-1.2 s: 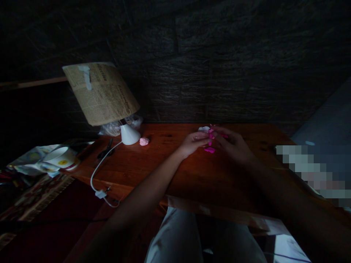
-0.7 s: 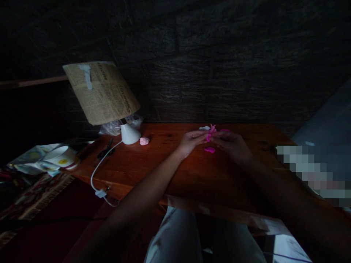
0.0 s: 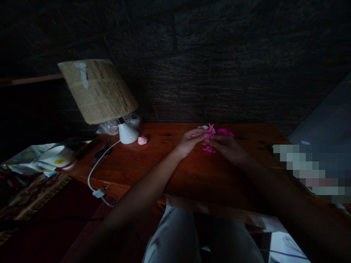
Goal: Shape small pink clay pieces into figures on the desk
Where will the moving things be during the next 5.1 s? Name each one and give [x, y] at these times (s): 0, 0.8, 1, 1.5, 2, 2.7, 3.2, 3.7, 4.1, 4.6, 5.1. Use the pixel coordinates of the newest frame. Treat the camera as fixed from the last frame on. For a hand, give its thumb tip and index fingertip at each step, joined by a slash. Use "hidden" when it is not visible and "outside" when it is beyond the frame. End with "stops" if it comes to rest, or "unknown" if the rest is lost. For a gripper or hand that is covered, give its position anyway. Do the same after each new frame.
right hand: [205, 140]/[202, 144] [209, 138]/[205, 139] [210, 138]/[206, 138] [207, 139]/[202, 140] [209, 138]/[205, 138] [207, 137]/[203, 141] [206, 139]/[204, 142] [205, 140]/[202, 141] [205, 140]/[202, 143] [203, 143]/[202, 147] [209, 136]/[206, 141]

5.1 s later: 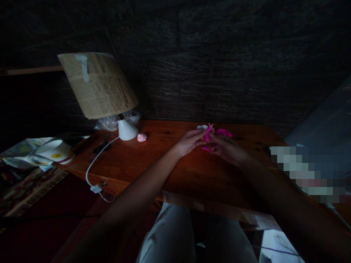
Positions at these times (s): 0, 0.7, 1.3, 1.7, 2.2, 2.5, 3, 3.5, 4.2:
right hand: [209, 136]/[205, 140] [204, 140]/[201, 141] [203, 141]/[204, 140] [203, 140]/[199, 139] [205, 140]/[202, 139] [211, 133]/[205, 136] [207, 139]/[203, 138] [206, 140]/[202, 142] [213, 132]/[209, 138]

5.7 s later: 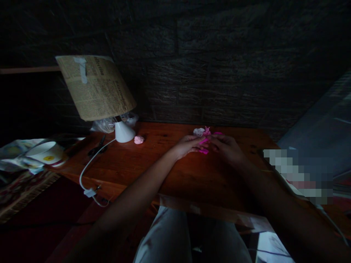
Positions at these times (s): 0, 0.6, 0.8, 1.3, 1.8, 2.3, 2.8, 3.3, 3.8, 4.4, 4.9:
small magenta clay piece (thin roll): [205, 143] [203, 142] [198, 152] [198, 155] stops
small flat magenta clay piece: [203, 151] [203, 151] [203, 151] [204, 146] [203, 143] [203, 141] [203, 139] [192, 131] [201, 136] [205, 139] [205, 142]
left hand: [207, 138]/[207, 142] [207, 143]/[206, 140] [205, 152]/[205, 150] [202, 148]/[202, 143] [206, 148]/[204, 143] [206, 145]/[204, 143] [206, 140]/[204, 137] [196, 132]/[193, 130] [200, 138]/[199, 132] [203, 142]/[203, 138] [206, 145]/[205, 143]
right hand: [207, 137]/[206, 142] [206, 139]/[205, 146] [206, 146]/[205, 151] [204, 149]/[203, 151] [203, 146]/[202, 147] [205, 144]/[203, 147] [205, 139]/[204, 141] [215, 134]/[216, 132] [205, 145]/[203, 147] [204, 141]/[203, 143] [204, 144]/[203, 144]

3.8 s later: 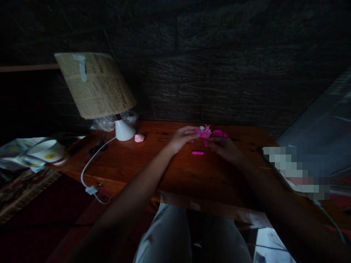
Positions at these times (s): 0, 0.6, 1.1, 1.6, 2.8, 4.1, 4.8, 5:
small flat magenta clay piece: [201, 134] [206, 137] [205, 140] [205, 137] [206, 141] [206, 141] [197, 136] [197, 135]
left hand: [200, 136]/[199, 130] [204, 139]/[203, 136] [206, 143]/[205, 141] [204, 137]/[201, 137] [205, 140]/[204, 139] [205, 144]/[206, 144] [198, 138]/[198, 141] [198, 136]/[197, 139]
right hand: [205, 143]/[203, 145] [205, 139]/[203, 141] [205, 141]/[203, 142] [208, 138]/[207, 138] [205, 142]/[202, 141] [207, 142]/[206, 142] [211, 138]/[208, 138] [211, 139]/[208, 139]

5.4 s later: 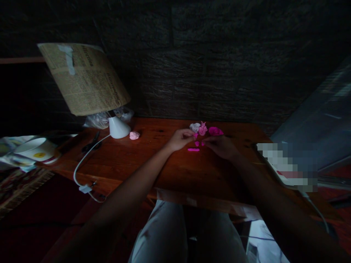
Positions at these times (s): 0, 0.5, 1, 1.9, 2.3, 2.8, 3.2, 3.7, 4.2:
small flat magenta clay piece: [196, 136] [193, 139] [194, 138] [201, 140] [203, 138] stops
left hand: [197, 138]/[196, 137] [191, 141]/[191, 141] [194, 141]/[195, 140] [202, 140]/[201, 138] [201, 140]/[202, 138] [199, 146]/[200, 145] [203, 141]/[204, 137] [203, 140]/[202, 137] [202, 142]/[201, 139]
right hand: [204, 142]/[201, 145] [209, 143]/[207, 145] [208, 141]/[205, 141] [201, 140]/[200, 141] [204, 137]/[203, 137] [206, 139]/[202, 139] [204, 140]/[201, 140] [202, 138]/[200, 139] [206, 135]/[205, 133]

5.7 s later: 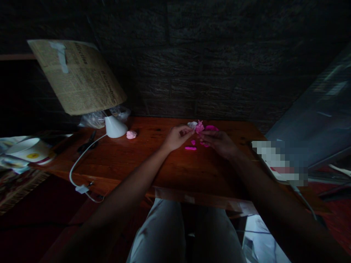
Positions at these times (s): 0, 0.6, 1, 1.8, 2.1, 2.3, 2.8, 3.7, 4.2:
left hand: [194, 133]/[194, 133] [197, 133]/[196, 133] [198, 134]/[199, 132] [199, 135]/[201, 134] [199, 135]/[201, 133] [201, 136]/[202, 133] [199, 134]/[200, 132] [201, 136]/[201, 133] [200, 139]/[201, 134]

